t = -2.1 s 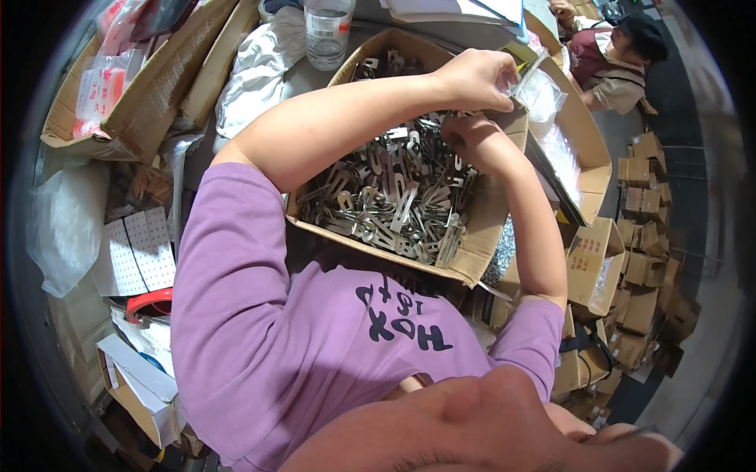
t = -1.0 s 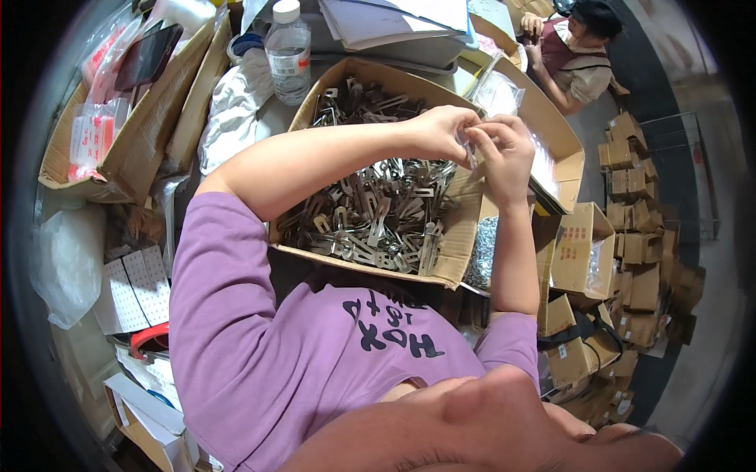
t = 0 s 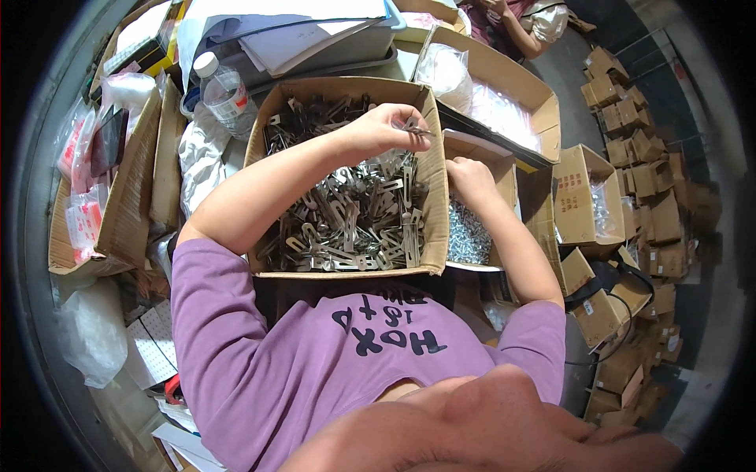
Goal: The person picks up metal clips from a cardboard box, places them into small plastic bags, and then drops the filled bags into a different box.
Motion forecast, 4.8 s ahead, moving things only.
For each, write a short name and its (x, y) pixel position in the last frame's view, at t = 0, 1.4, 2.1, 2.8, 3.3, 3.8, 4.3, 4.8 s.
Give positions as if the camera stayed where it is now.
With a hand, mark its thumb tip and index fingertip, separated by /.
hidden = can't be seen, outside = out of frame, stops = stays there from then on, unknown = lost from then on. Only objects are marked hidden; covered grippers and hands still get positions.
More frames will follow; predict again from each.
small clear plastic bag: (409, 127) (417, 147) (418, 132) (416, 115) (413, 114) (419, 121) (420, 139) (428, 119)
flat slotted metal clip: (416, 130) (424, 154) hidden hidden hidden hidden hidden hidden
left hand: (428, 146)/(425, 136) (434, 170)/(439, 148) (435, 159)/(438, 127) (433, 140)/(435, 112) (431, 138)/(433, 107) (427, 141)/(438, 112) (420, 125)/(420, 127) (408, 99)/(412, 101)
right hand: (452, 176)/(451, 174) (429, 153)/(425, 133) (447, 89)/(447, 83) (446, 68)/(443, 65) (453, 71)/(447, 62) (434, 141)/(434, 128) (431, 135)/(432, 130) (464, 127)/(466, 126)

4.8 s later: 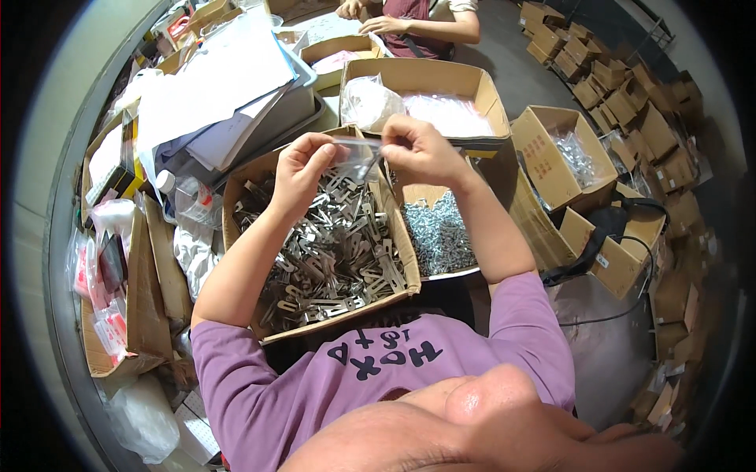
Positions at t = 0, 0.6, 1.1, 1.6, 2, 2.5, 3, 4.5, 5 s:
small clear plastic bag: hidden hidden hidden (364, 166) (354, 173) (361, 170) hidden (362, 178) (348, 176)
left hand: (332, 147)/(338, 147) (346, 157)/(348, 146) (356, 159)/(357, 146) (364, 168)/(367, 149) (357, 167)/(349, 174) (358, 176)/(351, 174) (357, 185)/(353, 161) (371, 195)/(373, 152) (365, 188)/(363, 147)
right hand: (391, 149)/(395, 147) (498, 105)/(499, 104) (448, 127)/(448, 115) (378, 163)/(369, 145) (376, 166)/(378, 145) (378, 179)/(372, 164) (362, 205)/(349, 182) (382, 172)/(378, 168) (437, 199)/(431, 194)

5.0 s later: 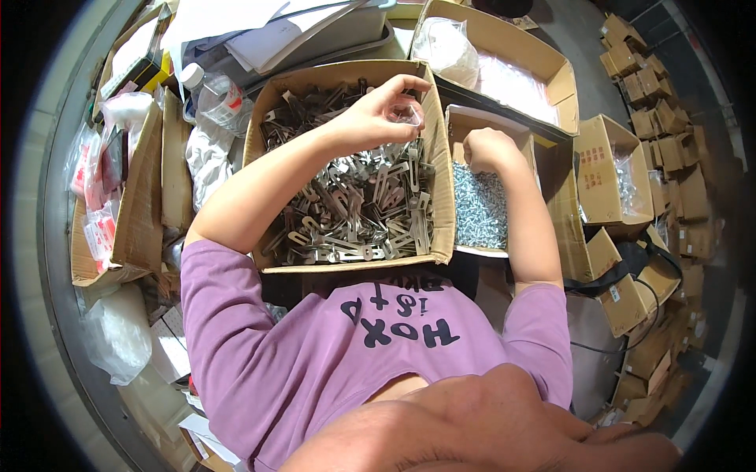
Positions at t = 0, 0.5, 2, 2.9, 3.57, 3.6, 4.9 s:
small clear plastic bag: (405, 114) (406, 116) (412, 125) (410, 109) (419, 102) (423, 102) (659, 129)
left hand: (421, 133)/(429, 89) (418, 139)/(432, 95) (421, 150)/(436, 105) (421, 135)/(432, 90) (424, 120)/(427, 89) (424, 116)/(426, 91) (415, 97)/(421, 86)
right hand: (481, 167)/(476, 160) (481, 167)/(480, 160) (432, 98)/(430, 89) (443, 42)/(440, 40) (432, 119)/(431, 108) (434, 118)/(434, 108) (643, 121)/(639, 128)

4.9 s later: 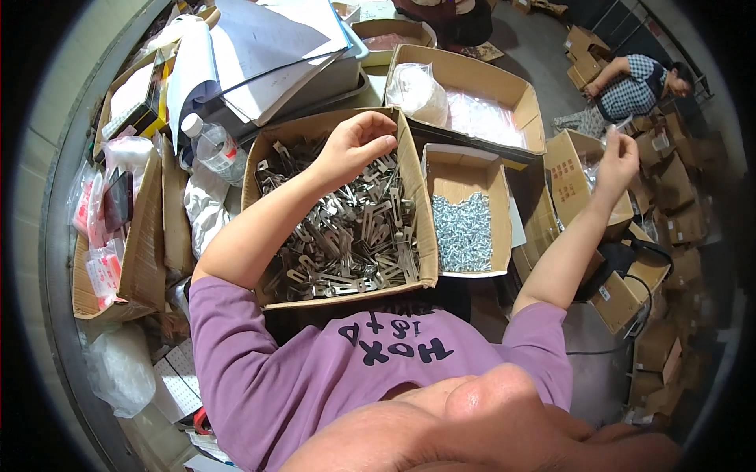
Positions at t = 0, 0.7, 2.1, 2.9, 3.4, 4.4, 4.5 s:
left hand: (390, 141)/(394, 130) (398, 155)/(398, 141) (410, 158)/(396, 147) (432, 166)/(432, 142) (414, 163)/(422, 143) (360, 196)/(380, 153) (371, 195)/(388, 162)
right hand: (602, 124)/(600, 131) (460, 120)/(460, 109) (416, 167)/(409, 146) (426, 189)/(416, 167) (408, 191)/(398, 160) (378, 206)/(365, 180) (380, 208)/(372, 188)

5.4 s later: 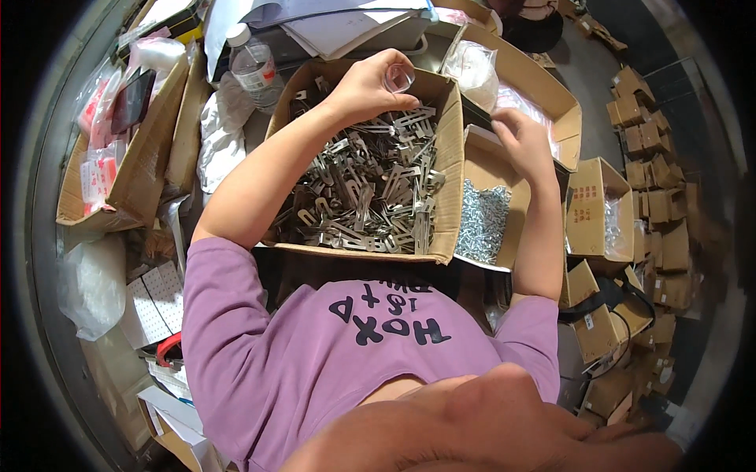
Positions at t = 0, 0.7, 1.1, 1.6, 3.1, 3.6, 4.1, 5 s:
small clear plastic bag: (398, 78) (390, 74) (386, 62) (387, 61) hidden (362, 100) (363, 90) (394, 83)
flat slotted metal clip: hidden hidden hidden hidden (416, 88) (395, 88) (385, 60) (395, 82)
left hand: (414, 104)/(407, 75) (410, 93)/(399, 68) (405, 80)/(392, 60) (404, 79)/(391, 59) (381, 115)/(384, 103) (386, 81)/(384, 76) (377, 65)/(379, 64) (404, 104)/(402, 80)
right hand: (497, 127)/(495, 117) (422, 125)/(416, 121) (406, 123)/(390, 123) (408, 122)/(394, 121) (415, 74)/(413, 67) (403, 84)/(395, 73) (407, 85)/(389, 73) (411, 67)/(414, 65)

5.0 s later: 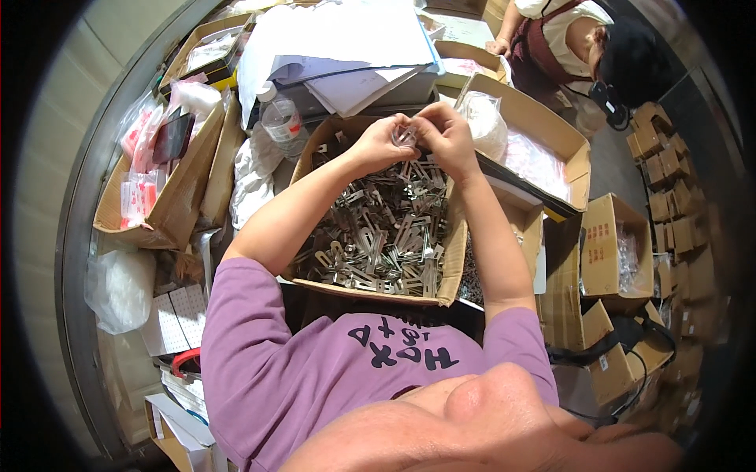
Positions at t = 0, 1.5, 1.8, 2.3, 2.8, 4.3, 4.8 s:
small clear plastic bag: (404, 136) (415, 149) (419, 158) (435, 188) (429, 168) (430, 164) (431, 177)
left hand: (415, 154)/(413, 132) (431, 168)/(432, 146) (438, 183)/(438, 155) (447, 215)/(454, 187) (443, 195)/(446, 168) (441, 184)/(452, 159) (439, 160)/(439, 161)
right hand: (416, 120)/(420, 118) (492, 233)/(489, 230) (500, 224)/(495, 217) (454, 174)/(448, 162) (475, 123)/(470, 119) (443, 180)/(442, 169) (446, 166)/(450, 164)

